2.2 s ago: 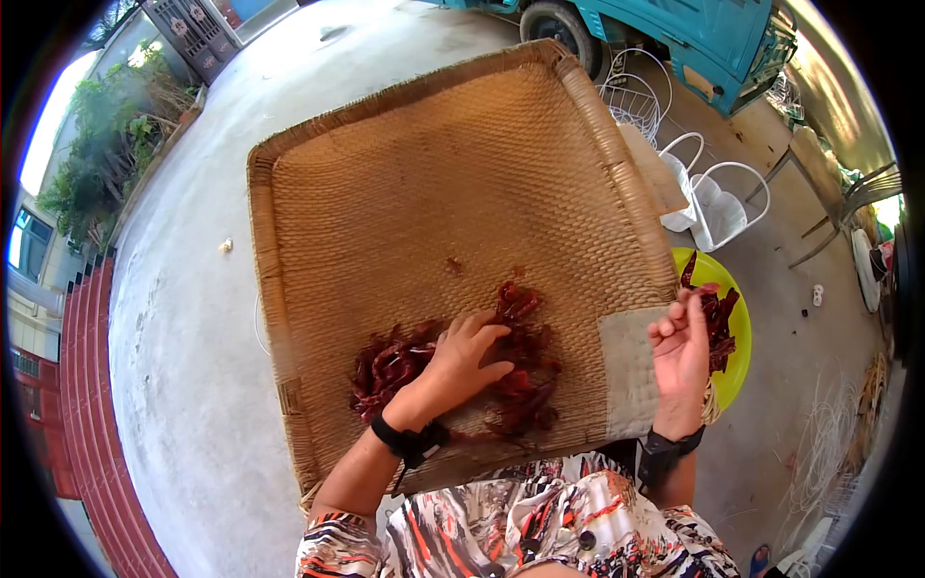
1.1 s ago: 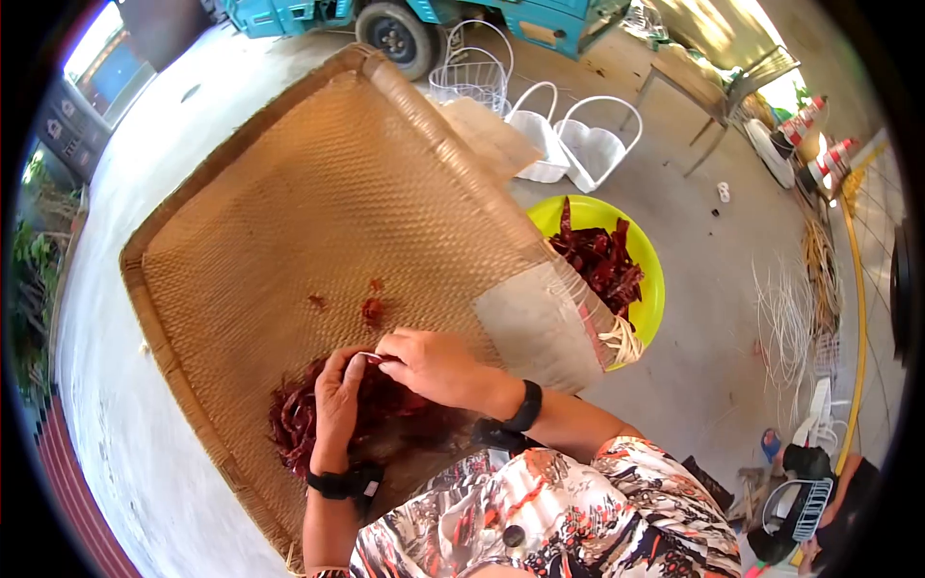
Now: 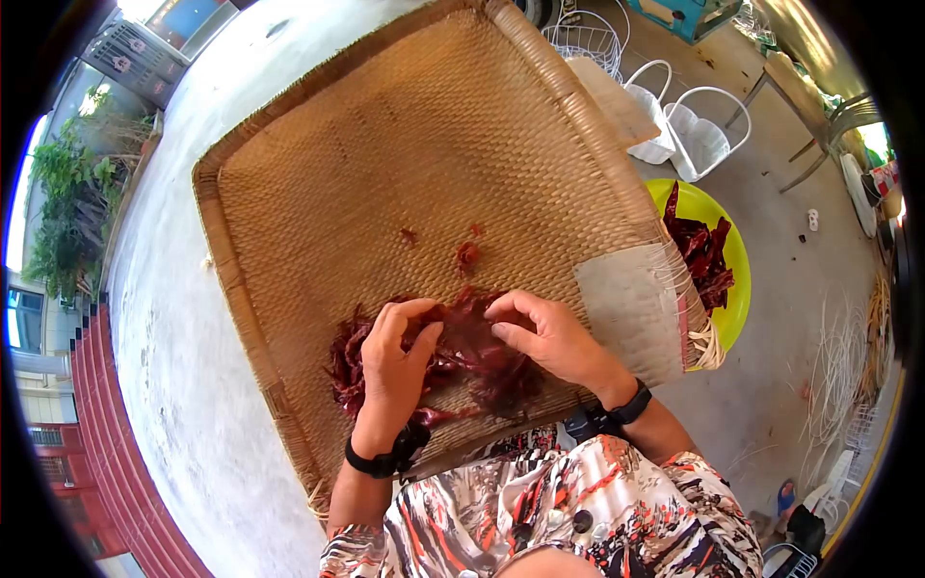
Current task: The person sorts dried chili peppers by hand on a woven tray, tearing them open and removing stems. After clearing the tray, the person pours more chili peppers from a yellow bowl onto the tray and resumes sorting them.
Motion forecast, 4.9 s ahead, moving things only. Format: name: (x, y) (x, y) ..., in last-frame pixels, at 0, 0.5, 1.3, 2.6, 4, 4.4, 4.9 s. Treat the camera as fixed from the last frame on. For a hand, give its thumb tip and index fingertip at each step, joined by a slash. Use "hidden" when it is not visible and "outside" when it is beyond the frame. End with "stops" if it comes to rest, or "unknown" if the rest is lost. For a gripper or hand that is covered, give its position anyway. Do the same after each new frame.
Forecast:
short dried red chili pepper: (467, 257) (467, 257) (467, 257) (467, 257) (459, 289) (488, 331) hidden
left hand: (436, 326)/(430, 305) (429, 321)/(432, 301) (466, 318)/(462, 294) (460, 330)/(452, 314) (480, 295)/(468, 285) (508, 343)/(492, 319) (493, 330)/(482, 308)
right hand: (495, 331)/(490, 315) (481, 356)/(476, 341) (622, 265)/(609, 262) (626, 256)/(607, 253) (575, 289)/(565, 279) (504, 332)/(506, 321) (699, 239)/(675, 231)

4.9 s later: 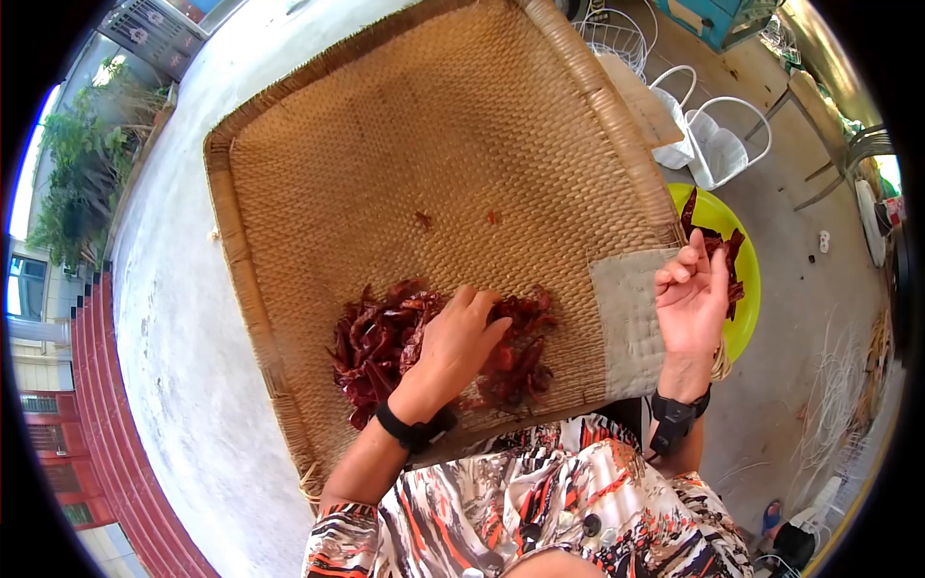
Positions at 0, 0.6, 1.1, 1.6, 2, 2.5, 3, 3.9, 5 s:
short dried red chili pepper: (502, 309) (513, 316) (643, 251) hidden hidden hidden hidden hidden hidden
dark red chili piece: (542, 298) (542, 298) (542, 298) (551, 297) (565, 300) (695, 240) hidden hidden hidden
bright red chili pepper: (500, 357) (500, 357) (500, 357) (498, 361) (493, 364) (489, 349) (515, 323) (513, 329) hidden
left hand: (503, 322)/(494, 299) (511, 329)/(508, 316) (480, 342)/(477, 316) (486, 369)/(487, 348) (486, 379)/(489, 352) (495, 363)/(481, 337) (495, 334)/(494, 328) (499, 340)/(501, 327) (485, 340)/(482, 323)
right hand: (717, 248)/(694, 237) (523, 322)/(522, 310) (652, 255)/(653, 247) (552, 307)/(557, 282) (546, 309)/(558, 292) (690, 250)/(708, 235) (518, 340)/(517, 318) (528, 338)/(527, 316) (536, 327)/(534, 298)

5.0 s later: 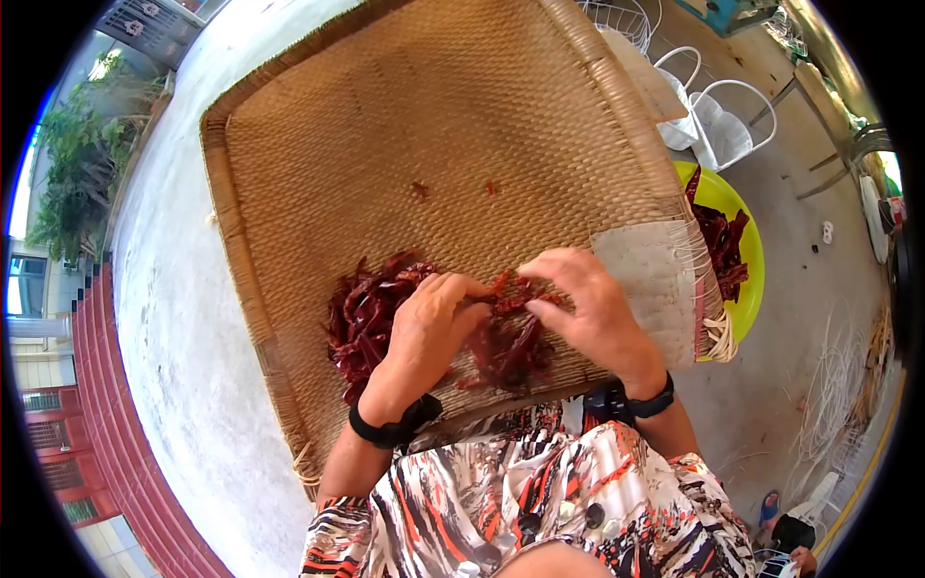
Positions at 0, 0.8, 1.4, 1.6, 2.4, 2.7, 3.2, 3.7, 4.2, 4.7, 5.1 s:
dried red chili pepper: hidden (473, 326) (507, 307) (621, 238) hidden hidden hidden hidden hidden hidden hidden
long dried red chili pepper: (523, 344) (523, 344) (523, 344) (523, 344) (526, 313) (599, 264) hidden hidden hidden hidden hidden
dried red chili pepper: hidden hidden hidden hidden hidden hidden hidden hidden (479, 315) (495, 306) (592, 232)
left hand: (483, 312)/(480, 294) (471, 335)/(468, 314) (497, 315)/(487, 303) (511, 351)/(506, 319) (510, 335)/(507, 321) (495, 325)/(490, 312) (487, 299)/(477, 285) (500, 310)/(494, 296) (477, 340)/(474, 313) (467, 321)/(464, 312) (472, 317)/(468, 308)
right hand: (536, 297)/(534, 266) (728, 230)/(734, 217) (526, 312)/(527, 297) (641, 248)/(643, 235) (540, 304)/(538, 289) (632, 257)/(630, 248) (696, 245)/(702, 229) (520, 293)/(518, 277) (729, 222)/(732, 211) (521, 309)/(516, 296) (606, 247)/(608, 236)

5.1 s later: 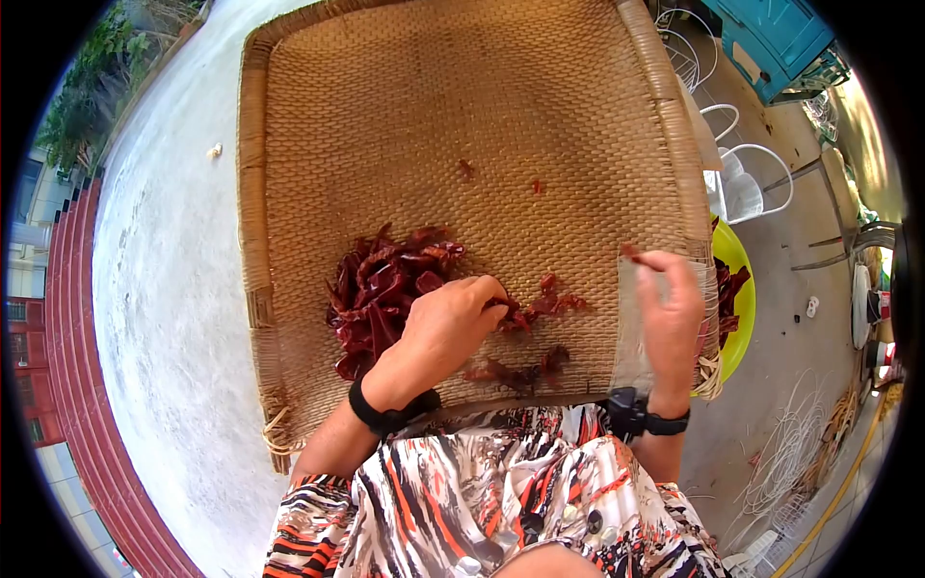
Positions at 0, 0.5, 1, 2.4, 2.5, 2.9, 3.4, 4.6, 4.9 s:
dried red chili pepper: (509, 311) (533, 316) (717, 276) hidden hidden hidden hidden hidden hidden
dried red chili pepper: hidden hidden hidden (500, 294) (500, 298) (519, 302) (555, 302) hidden hidden
left hand: (500, 309)/(496, 298) (529, 325)/(530, 309) (509, 333)/(520, 305) (490, 311)/(494, 280) (493, 309)/(496, 283) (515, 313)/(514, 294) (549, 314)/(548, 289) (507, 305)/(500, 287) (508, 300)/(500, 283)
right hand: (643, 271)/(646, 262) (574, 311)/(577, 291) (732, 277)/(735, 270) (736, 291)/(743, 283) (702, 285)/(712, 274) (541, 308)/(545, 292) (575, 314)/(576, 303) (629, 290)/(633, 282) (717, 284)/(730, 269)

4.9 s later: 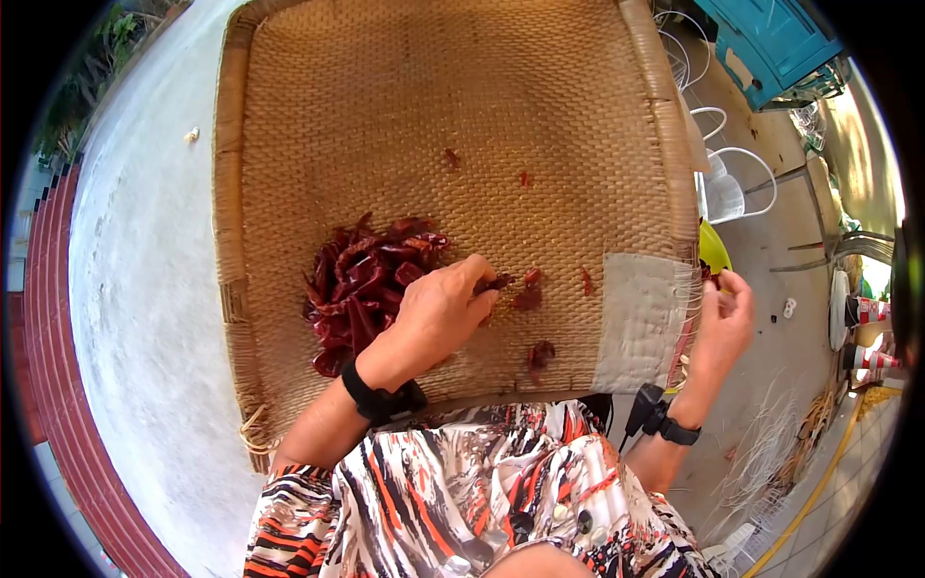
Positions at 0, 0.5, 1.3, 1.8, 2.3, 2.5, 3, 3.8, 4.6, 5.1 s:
pile of dried red chili peppers: (364, 289) (364, 289) (364, 289) (364, 289) (364, 289) (364, 289) (390, 296) (452, 292) (462, 291) (462, 291)
dark dried chili pepper: (496, 283) (491, 279) (491, 279) (497, 278) (507, 288) (523, 286) hidden hidden hidden hidden
curled dark red chili piece: (541, 354) (541, 354) (541, 354) (541, 354) (541, 354) (541, 354) (541, 354) (576, 317) (580, 318) hidden
left hand: (493, 296)/(484, 278) (486, 291)/(475, 275) (484, 284)/(477, 271) (489, 285)/(481, 277) (497, 288)/(497, 276) (501, 290)/(505, 274) (344, 277)/(329, 239) (412, 290)/(390, 256) (347, 298)/(334, 295) (351, 362)/(347, 334)
right hand: (703, 285)/(717, 271) (538, 307)/(534, 290) (572, 297)/(577, 273) (512, 291)/(509, 275) (494, 301)/(497, 281) (517, 297)/(521, 280) (715, 298)/(732, 282) (567, 325)/(570, 308) (562, 324)/(568, 310) (544, 350)/(549, 336)

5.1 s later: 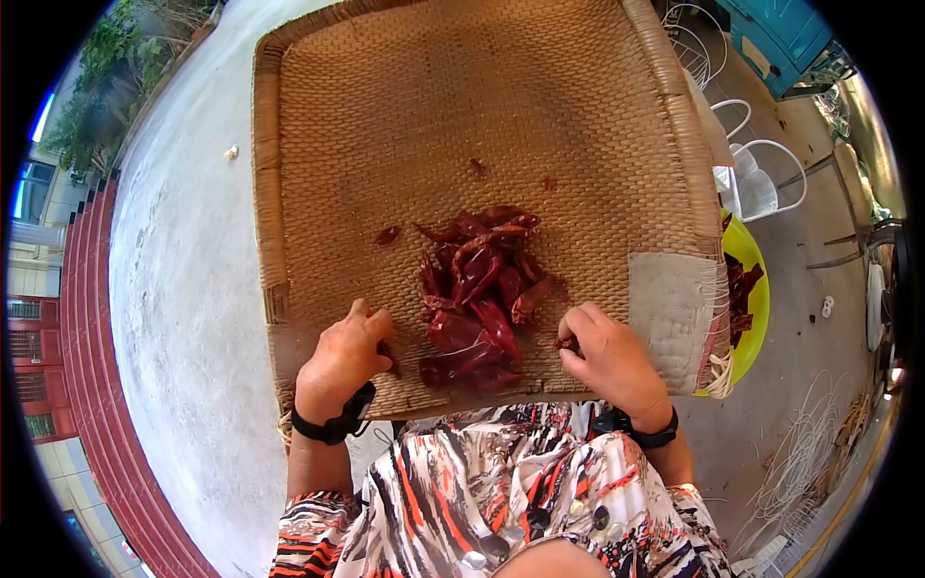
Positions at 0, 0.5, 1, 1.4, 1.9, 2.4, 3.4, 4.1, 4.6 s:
orange-red dried chili pepper: (533, 298) (533, 298) (533, 298) hidden hidden hidden (534, 308) (575, 307) hidden
left hand: (385, 362)/(381, 336) (417, 293)/(412, 274) (473, 172)/(481, 157) (490, 211)/(481, 203) (528, 288)/(518, 278) (526, 286)/(517, 280) (513, 323)/(512, 298) (530, 304)/(529, 287) (391, 251)/(382, 235)
right hand: (569, 350)/(574, 336) (733, 297)/(741, 287) (672, 271)/(682, 241) (552, 194)/(561, 181) (575, 255)/(581, 242) (572, 291)/(577, 285) (754, 290)/(765, 281) (594, 300)/(585, 293) (752, 288)/(739, 267)

